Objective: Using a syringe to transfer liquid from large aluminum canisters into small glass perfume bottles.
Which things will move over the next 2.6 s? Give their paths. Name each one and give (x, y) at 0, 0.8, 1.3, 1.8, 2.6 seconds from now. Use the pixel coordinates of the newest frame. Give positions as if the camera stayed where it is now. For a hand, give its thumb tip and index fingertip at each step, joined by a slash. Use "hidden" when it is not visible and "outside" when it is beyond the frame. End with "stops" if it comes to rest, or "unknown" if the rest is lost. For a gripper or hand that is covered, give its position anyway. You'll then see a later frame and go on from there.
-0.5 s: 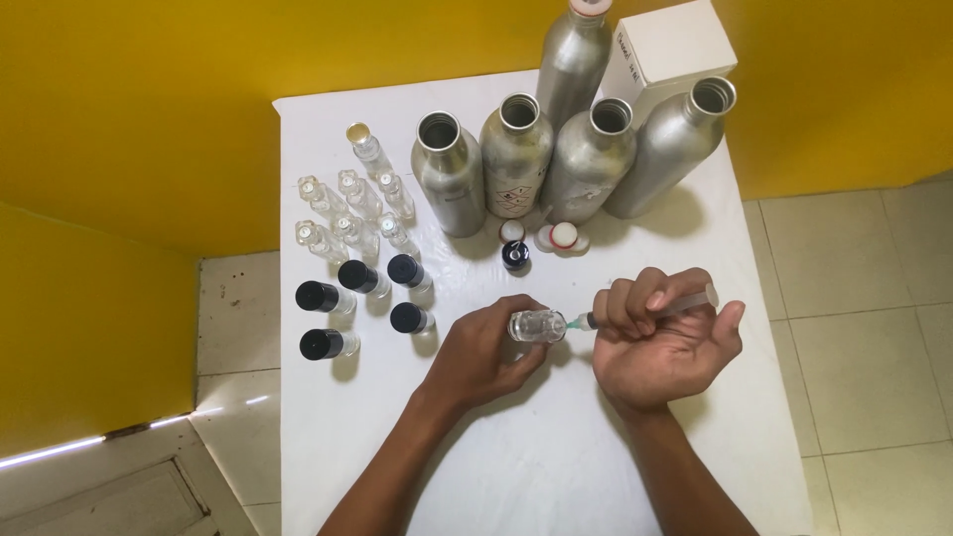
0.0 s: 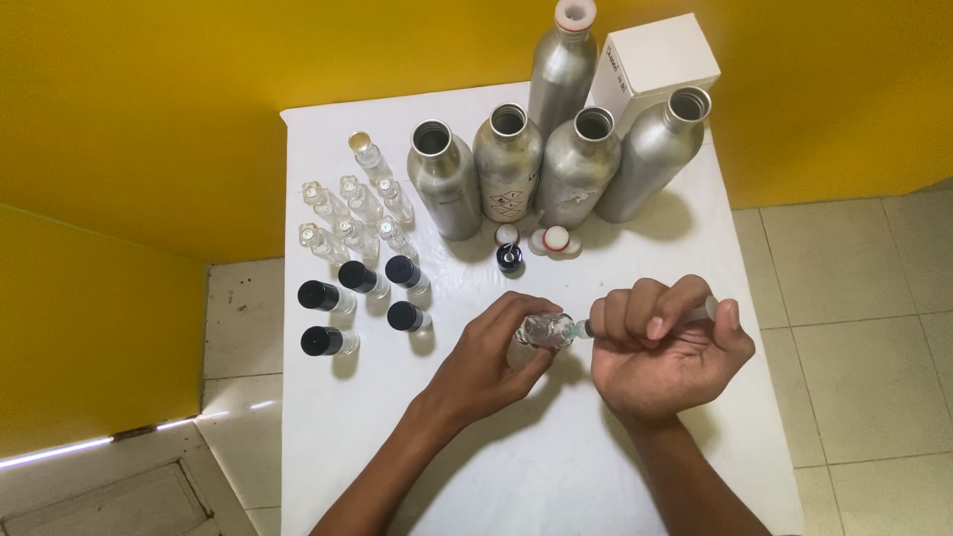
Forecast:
small clear glass perfume bottle: (543, 331) (570, 272) (562, 272) (558, 276) (552, 275)
plastic syringe with green needle hub: (645, 320) (666, 239) (641, 236) (657, 235) (675, 238)
left hand: (549, 349)/(555, 315) (605, 276)/(578, 249) (593, 280)/(570, 255) (593, 278)/(561, 260) (589, 272)/(557, 258)
right hand: (732, 304)/(670, 335) (746, 213)/(678, 248) (699, 206)/(641, 247) (725, 213)/(663, 253) (755, 210)/(692, 259)

